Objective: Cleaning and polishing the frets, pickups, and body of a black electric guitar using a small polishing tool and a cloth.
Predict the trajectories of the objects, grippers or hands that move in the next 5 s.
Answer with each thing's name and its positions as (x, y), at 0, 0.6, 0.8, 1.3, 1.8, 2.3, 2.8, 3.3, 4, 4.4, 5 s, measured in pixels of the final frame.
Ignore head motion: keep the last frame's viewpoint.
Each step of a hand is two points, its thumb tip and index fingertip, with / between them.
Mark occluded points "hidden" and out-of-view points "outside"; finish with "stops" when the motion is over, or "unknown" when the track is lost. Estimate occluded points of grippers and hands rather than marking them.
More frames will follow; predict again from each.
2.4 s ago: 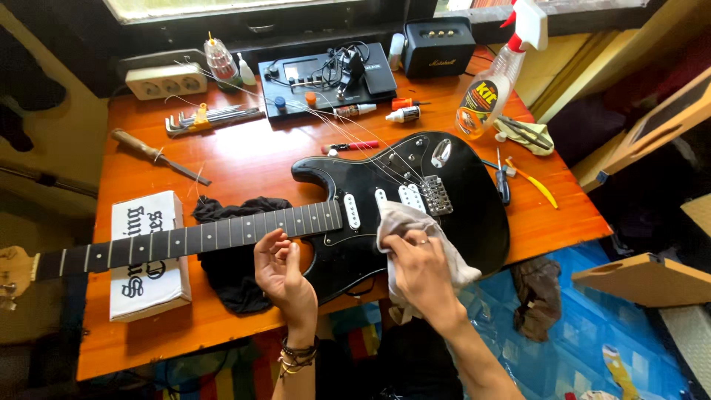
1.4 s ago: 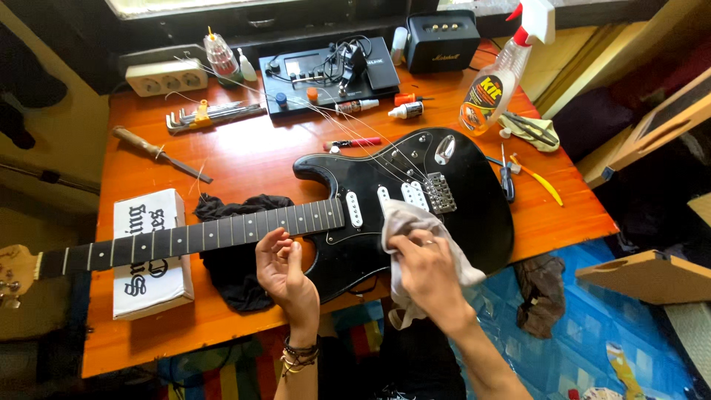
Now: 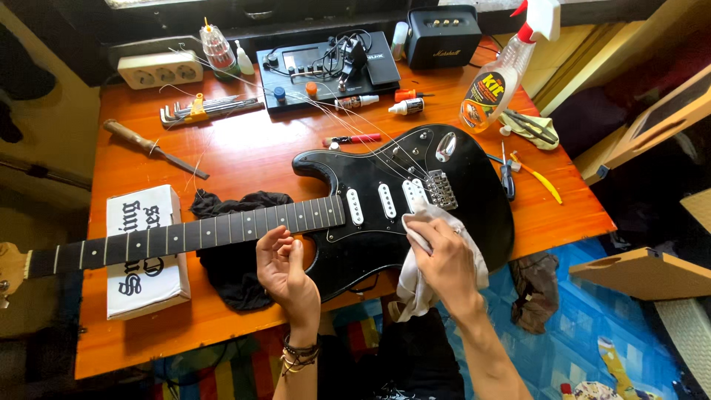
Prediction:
white cleaning cloth: (435, 256) (432, 263) (426, 268) (424, 268) (417, 268) (410, 270) (426, 269) (420, 264) (434, 274) (459, 254) (462, 253)
right hand: (410, 239)/(407, 226) (400, 250)/(383, 225) (404, 245)/(384, 220) (401, 246)/(382, 219) (391, 248)/(378, 221) (386, 256)/(367, 229) (415, 256)/(404, 221) (388, 256)/(389, 221) (427, 246)/(423, 215) (429, 240)/(431, 216) (422, 250)/(431, 222)

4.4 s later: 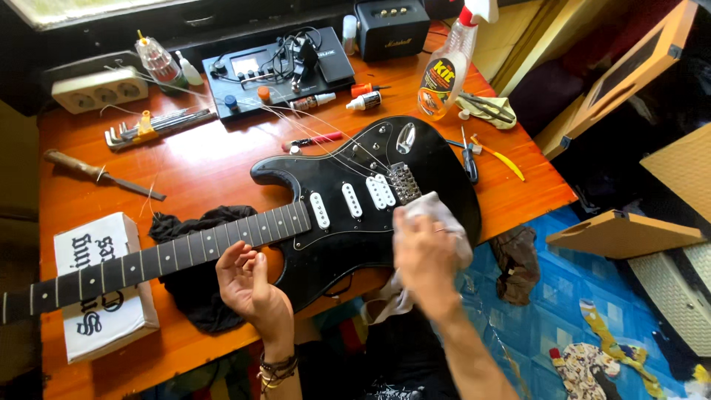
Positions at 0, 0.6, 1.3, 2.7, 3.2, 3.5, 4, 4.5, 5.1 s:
white cleaning cloth: (429, 244) (432, 243) (430, 242) (395, 285) (404, 285) (406, 283) stops
left hand: (258, 255)/(242, 245) (258, 255)/(242, 246) (257, 255)/(242, 246) (290, 238)/(279, 224) stops
right hand: (397, 234)/(397, 209) (392, 245)/(398, 216) (390, 242)/(396, 215) (382, 241)/(384, 220) (407, 230)/(407, 209) (407, 227)/(406, 210) (409, 216)/(410, 206) (407, 217)/(403, 207) (414, 222)/(407, 205)

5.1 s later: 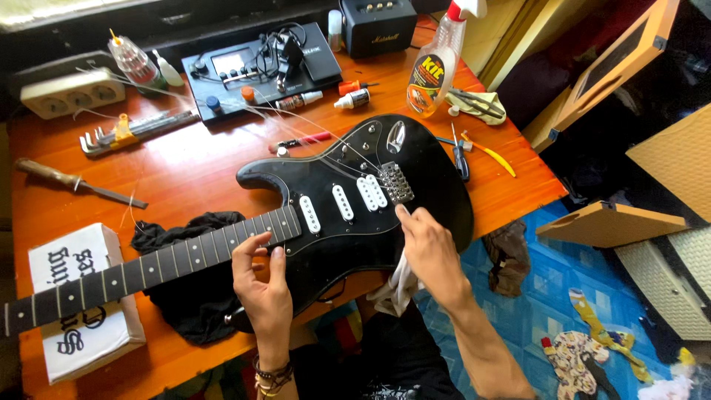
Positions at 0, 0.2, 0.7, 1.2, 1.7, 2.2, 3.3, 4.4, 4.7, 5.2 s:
white cleaning cloth: (400, 284) (400, 284) (401, 286) (400, 287) (406, 285) (386, 282) (333, 302) (336, 295) (339, 293) (324, 297)
left hand: (277, 249)/(270, 237) (275, 250)/(268, 237) (277, 250)/(269, 237) (276, 251)/(270, 239) (276, 249)/(270, 237) (270, 251)/(261, 237) (266, 256)/(254, 241) (275, 267)/(276, 250) (281, 269)/(283, 258) (291, 277)/(291, 251)
right hand: (404, 226)/(397, 208) (405, 230)/(398, 210) (405, 230)/(398, 212) (409, 233)/(398, 213) (411, 231)/(402, 218) (334, 244)/(332, 239) (291, 267)/(284, 256) (293, 269)/(279, 257) (308, 265)/(295, 260) (300, 277)/(290, 267)

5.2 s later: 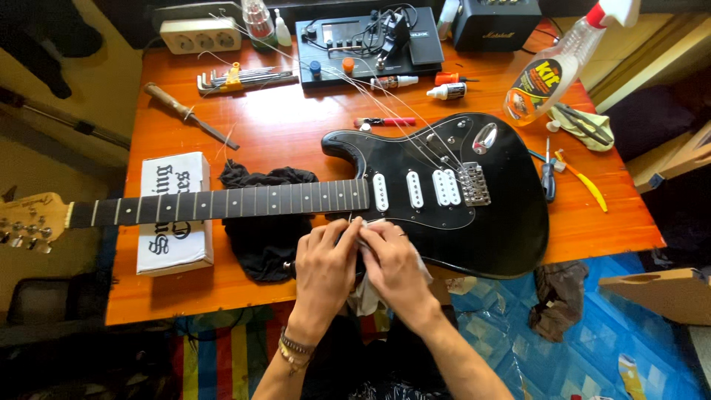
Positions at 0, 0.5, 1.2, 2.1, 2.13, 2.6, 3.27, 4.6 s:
white cleaning cloth: (380, 272) (379, 256) (371, 261) (366, 244) (365, 244) (369, 240) (374, 240) (368, 231)
left hand: (354, 244)/(361, 221) (380, 250)/(357, 222) (344, 225)/(353, 205) (367, 188)/(359, 189) (367, 185)/(356, 188) (371, 185)/(361, 168) (363, 190)/(361, 181) (369, 175)/(374, 161)
right hand: (361, 247)/(355, 235) (386, 272)/(383, 240) (419, 262)/(415, 238) stops

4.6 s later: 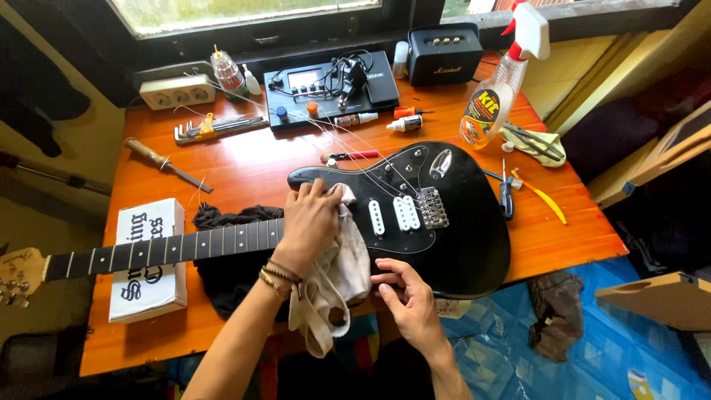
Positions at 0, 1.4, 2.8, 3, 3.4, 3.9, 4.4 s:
white cleaning cloth: (339, 260) (345, 240) stops
left hand: (335, 207)/(339, 193) (392, 199)/(375, 170) (392, 197)/(381, 169) (394, 199)/(381, 171) (394, 198)/(380, 170) (390, 190)/(377, 163) (391, 191)/(379, 162)

